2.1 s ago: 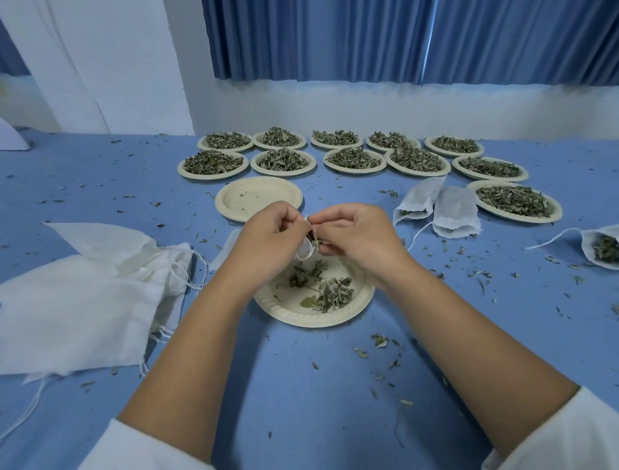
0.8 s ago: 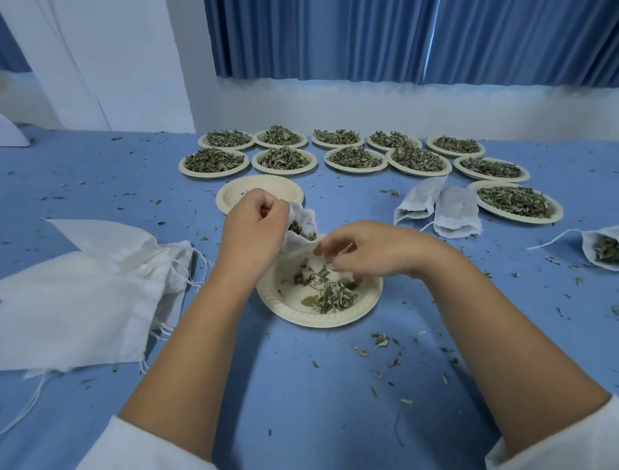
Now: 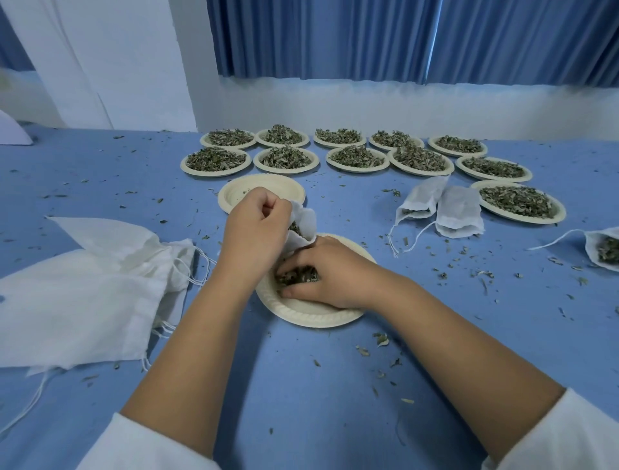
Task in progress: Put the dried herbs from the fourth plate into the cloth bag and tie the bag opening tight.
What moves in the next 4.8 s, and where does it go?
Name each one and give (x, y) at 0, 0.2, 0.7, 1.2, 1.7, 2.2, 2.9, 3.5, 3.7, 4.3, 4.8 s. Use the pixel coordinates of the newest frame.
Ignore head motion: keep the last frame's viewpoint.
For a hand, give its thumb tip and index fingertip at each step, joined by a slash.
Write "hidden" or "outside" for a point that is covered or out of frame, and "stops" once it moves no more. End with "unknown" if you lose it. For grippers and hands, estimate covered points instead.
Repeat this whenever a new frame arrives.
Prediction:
white drawstring cloth bag: (300, 225) (299, 225) (301, 226) (237, 240) (244, 236) (237, 239) (302, 238) (299, 233) stops
small bunch of dried herbs: (298, 276) (307, 275) (343, 226) (336, 248) (337, 241) (337, 263) hidden hidden hidden hidden hidden
left hand: (277, 204)/(279, 215) (277, 205)/(279, 216) (282, 208)/(286, 217) (317, 226)/(318, 233) (322, 232)/(323, 238) (317, 230)/(318, 237) (292, 216)/(299, 224) (284, 210)/(289, 221) (285, 211)/(288, 221) (274, 208)/(275, 218) (278, 207)/(276, 221)
right hand: (281, 291)/(274, 271) (293, 286)/(282, 281) (323, 215)/(320, 207) (318, 235)/(319, 241) (324, 236)/(325, 226) (318, 240)/(319, 258) (311, 236)/(313, 227) (327, 221)/(318, 215) (310, 280)/(316, 254) (284, 277)/(295, 264) (318, 234)/(320, 220)

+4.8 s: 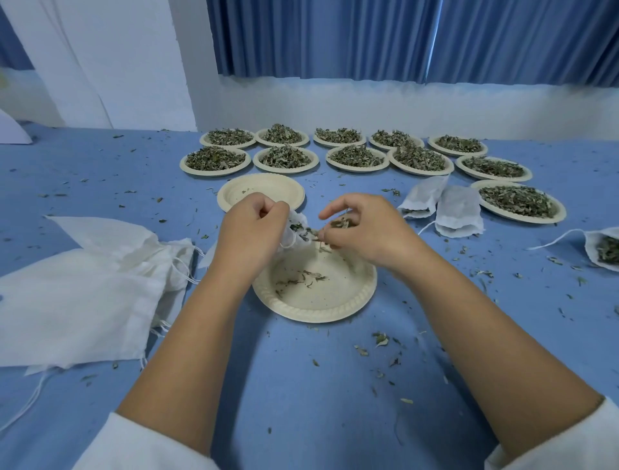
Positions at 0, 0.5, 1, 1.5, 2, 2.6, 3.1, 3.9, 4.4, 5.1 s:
white drawstring cloth bag: (295, 229) (234, 243) (239, 240) (234, 239) (237, 239) (307, 226) (327, 242) (295, 223) (294, 222) (300, 227)
left hand: (277, 207)/(275, 221) (306, 225)/(308, 234) (309, 224)/(314, 231) (303, 220)/(307, 231) (304, 220)/(305, 232) (290, 213)/(286, 219) (324, 222)/(326, 236) (273, 203)/(271, 213) (274, 202)/(272, 209) (288, 206)/(302, 225)
right hand: (317, 234)/(319, 220) (313, 240)/(306, 239) (315, 229)/(316, 225) (320, 239)/(301, 234) (309, 228)/(313, 228) (301, 225)/(296, 229) (321, 247)/(324, 243) (299, 274)/(299, 275) (313, 266)/(307, 257) (310, 228)/(308, 217)

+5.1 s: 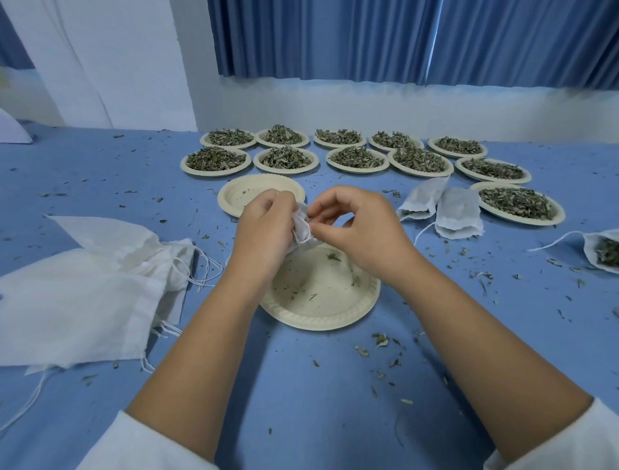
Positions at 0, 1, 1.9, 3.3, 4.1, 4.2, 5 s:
white drawstring cloth bag: (301, 228) (315, 224) (314, 221) (306, 213) (314, 223) (316, 224) (254, 239)
left hand: (289, 207)/(303, 226) (309, 200)/(299, 216) (305, 198)/(298, 213) (287, 193)/(283, 206) (299, 193)/(293, 213) (301, 194)/(296, 214) (332, 221)/(327, 232)
right hand: (311, 228)/(309, 218) (320, 208)/(326, 207) (324, 201)/(322, 198) (340, 206)/(329, 231) (344, 206)/(344, 199) (338, 198)/(341, 189) (324, 206)/(322, 224)

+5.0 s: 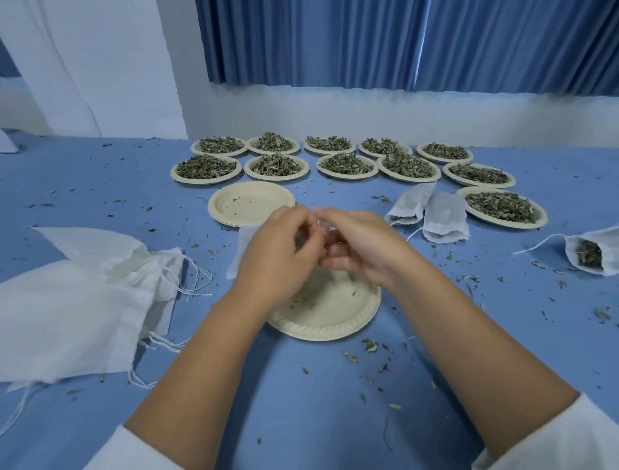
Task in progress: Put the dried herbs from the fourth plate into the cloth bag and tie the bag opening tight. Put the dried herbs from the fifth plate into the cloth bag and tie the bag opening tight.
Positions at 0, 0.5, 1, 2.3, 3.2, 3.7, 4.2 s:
white drawstring cloth bag: (244, 247) (346, 186) (393, 192) (391, 200) stops
beige paper plate: (320, 296) (320, 296) (319, 291) (256, 200) (245, 203) stops
beige paper plate with dried herbs: (501, 208) (501, 208) (501, 208) (501, 208) (508, 206) (504, 206) (511, 187)
left hand: (321, 229)/(316, 239) (314, 231)/(313, 224) (290, 244)/(283, 232) (230, 212)/(223, 198) (356, 230)/(360, 221) (340, 227)/(343, 219) (343, 232)/(346, 224)
right hand: (313, 213)/(311, 232) (383, 203)/(361, 197) (376, 211)/(381, 211) (285, 201)/(288, 207) (469, 217)/(465, 214) (492, 217)/(486, 212) (487, 209)/(484, 199)

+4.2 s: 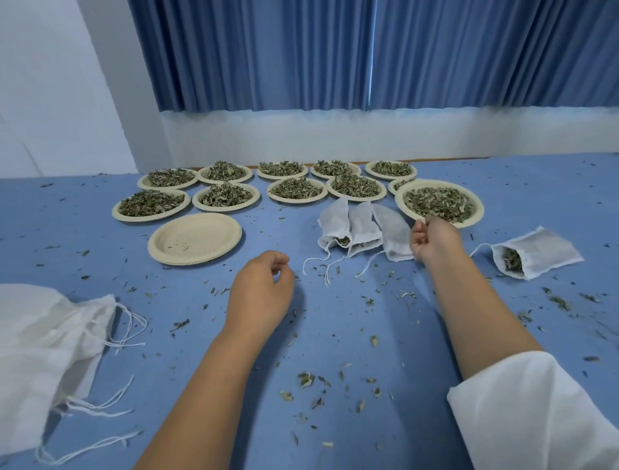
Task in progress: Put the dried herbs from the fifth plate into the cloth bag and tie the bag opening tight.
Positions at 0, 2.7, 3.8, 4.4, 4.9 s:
beige paper plate with dried herbs: (439, 204) (238, 318) stops
white drawstring cloth bag: hidden (180, 212) (212, 235) (172, 241) (217, 271)
left hand: (281, 263)/(285, 253) (159, 264)/(165, 248) (215, 250)/(220, 257) (143, 222)/(149, 226) (208, 267)/(211, 264)
right hand: (422, 225)/(419, 216) (203, 221)/(203, 232) (213, 218)/(224, 234) (186, 257)/(193, 264) (223, 312)/(228, 282)

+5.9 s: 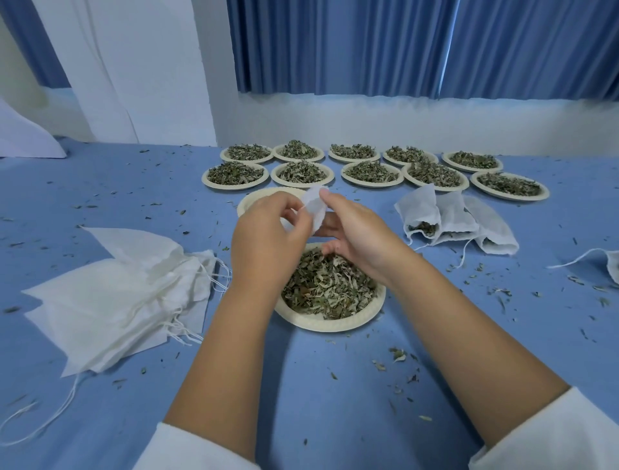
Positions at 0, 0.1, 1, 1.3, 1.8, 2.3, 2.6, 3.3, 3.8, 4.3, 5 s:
white drawstring cloth bag: (311, 208) (301, 189) (300, 240) (300, 240) (300, 247) (301, 250) (302, 252) (235, 264) (296, 251) (318, 258) (313, 247)
clump of dried herbs: hidden hidden (328, 263) (327, 262) (324, 221) (320, 227) (322, 233) (317, 250) (313, 239) (334, 240) (320, 243)
left hand: (303, 207)/(304, 210) (312, 209)/(309, 212) (287, 238)/(293, 240) (287, 238)/(293, 237) (291, 234)/(293, 240) (292, 230)/(301, 237) (301, 226)/(305, 239) (306, 234)/(309, 239) (302, 226)/(305, 233) (322, 233)/(324, 235) (299, 225)/(305, 229)
right hand: (317, 195)/(302, 208) (308, 198)/(299, 209) (323, 271)/(317, 251) (317, 273)/(309, 254) (326, 226)/(326, 209) (324, 229)/(328, 225) (321, 236)/(322, 225) (317, 254)/(316, 253) (310, 237)/(316, 226) (328, 247)/(328, 251) (324, 225)/(321, 221)

